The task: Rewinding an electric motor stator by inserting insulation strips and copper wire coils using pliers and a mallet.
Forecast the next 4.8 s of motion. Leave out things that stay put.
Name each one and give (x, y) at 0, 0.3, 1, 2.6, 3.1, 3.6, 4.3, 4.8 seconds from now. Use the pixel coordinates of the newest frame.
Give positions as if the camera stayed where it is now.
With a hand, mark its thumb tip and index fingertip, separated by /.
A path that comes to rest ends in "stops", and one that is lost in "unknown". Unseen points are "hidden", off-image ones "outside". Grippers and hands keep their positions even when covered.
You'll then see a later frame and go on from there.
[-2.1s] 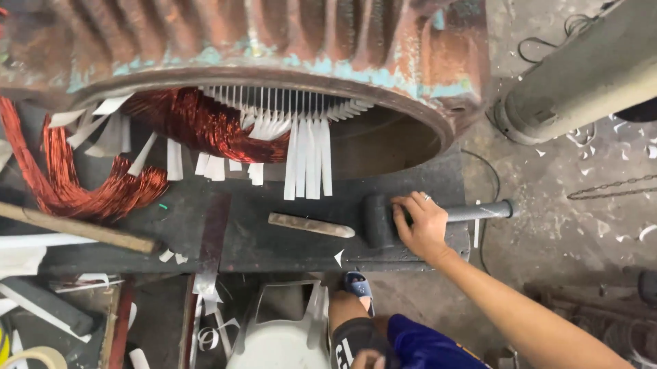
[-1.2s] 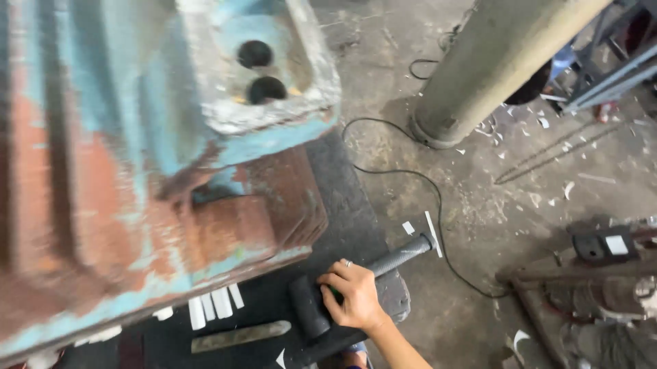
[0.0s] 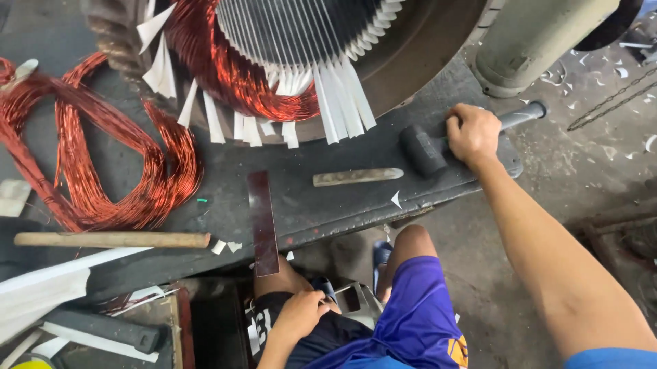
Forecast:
flat dark red-brown strip tool: (263, 223) (263, 223) (263, 223) (263, 223) (263, 223) (263, 223) (265, 228) (292, 203)
left hand: (326, 306)/(319, 310) (320, 314)/(312, 308) (277, 282)/(272, 273) (262, 282)/(262, 276) unknown
right hand: (454, 119)/(450, 122) (454, 120)/(450, 123) (456, 120)/(451, 124) (454, 120)/(451, 127) (452, 120)/(451, 127) (454, 121)/(451, 129) (452, 124)/(451, 127) (465, 148)/(469, 122)

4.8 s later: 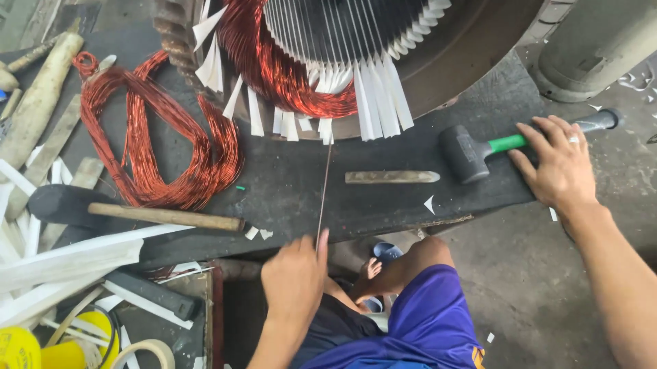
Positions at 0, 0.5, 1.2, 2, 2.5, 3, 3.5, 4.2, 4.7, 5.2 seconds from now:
black rubber mallet with green and grey handle: (516, 141) (521, 166) (351, 82) (392, 59) (373, 70) (382, 52) (369, 74) (380, 81) (411, 86) (385, 88)
flat dark red-brown strip tool: (324, 197) (312, 61) (311, 72) (308, 76) (307, 70) (312, 70) (310, 73) (308, 74) (331, 104) (309, 72)
left hand: (325, 232)/(311, 256) (310, 122)/(320, 128) (313, 114)/(317, 123) (307, 127)/(315, 136) (307, 118)/(314, 127) (306, 125)/(315, 133) (307, 120)/(312, 127) (304, 118)/(310, 124) (329, 140)/(321, 167) (316, 103)/(314, 122)
right hand: (513, 155)/(521, 127) (511, 182)/(525, 159) (355, 81)/(356, 52) (387, 55)/(388, 19) (362, 66)/(362, 37) (376, 56)/(382, 21) (360, 76)/(362, 44) (369, 78)/(371, 45) (409, 89)/(406, 54) (379, 88)/(373, 60)

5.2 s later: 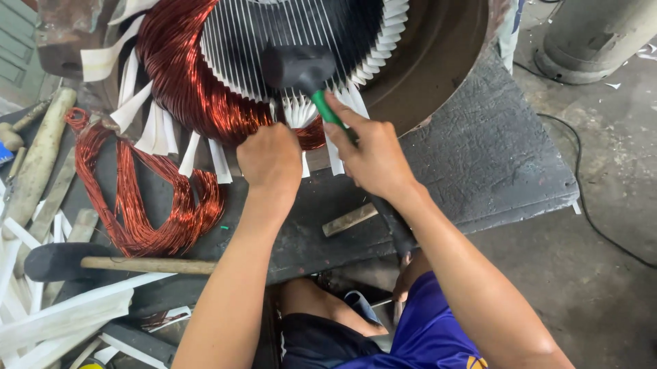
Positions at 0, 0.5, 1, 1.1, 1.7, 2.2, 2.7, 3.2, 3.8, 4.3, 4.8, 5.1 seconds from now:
black rubber mallet with green and grey handle: (339, 125) (335, 107) (343, 98) (347, 77) (334, 84) (309, 110) (312, 122) (311, 103) (331, 87) (435, 194) (489, 186) (456, 142)
flat dark red-brown strip tool: (277, 103) (267, 85) (267, 89) (265, 89) (261, 87) (264, 93) (267, 97) (259, 91) (262, 86) (282, 199) (259, 231) (256, 225)
left hand: (283, 136)/(284, 156) (282, 123)/(279, 134) (276, 136)/(276, 139) (273, 143)/(275, 142) (283, 143)/(281, 148) (281, 133)/(281, 142) (286, 134)/(284, 144) (278, 144)/(279, 151) (283, 140)/(283, 146) (296, 237)/(286, 253) (252, 247)/(230, 258) (284, 214)/(273, 206)
right hand: (331, 126)/(323, 98) (330, 110)/(322, 82) (333, 99)/(330, 62) (341, 85)/(341, 41) (327, 91)/(325, 48) (310, 119)/(308, 86) (310, 127)/(306, 93) (308, 113)/(308, 78) (333, 98)/(326, 61) (419, 205)/(426, 153) (478, 160)/(487, 139) (462, 96)/(471, 84)

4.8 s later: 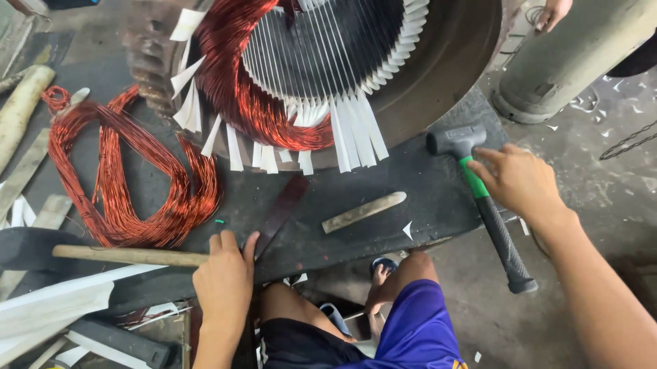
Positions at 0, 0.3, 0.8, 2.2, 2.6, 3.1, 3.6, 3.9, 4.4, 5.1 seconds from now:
black rubber mallet with green and grey handle: (479, 191) (454, 150) stops
left hand: (257, 238)/(233, 249) (295, 206)/(284, 197) (327, 155)/(299, 121) (322, 157)/(306, 117) (315, 175)/(308, 120) (301, 145)/(308, 120) stops
right hand: (471, 168)/(477, 152) (454, 115)/(462, 106) (451, 107)/(453, 110) (449, 102)/(454, 107) (451, 102)/(456, 107) (454, 105)/(460, 111) (456, 108)/(459, 116) (456, 108)/(458, 116) (457, 106)/(462, 110) (456, 110)/(459, 117)

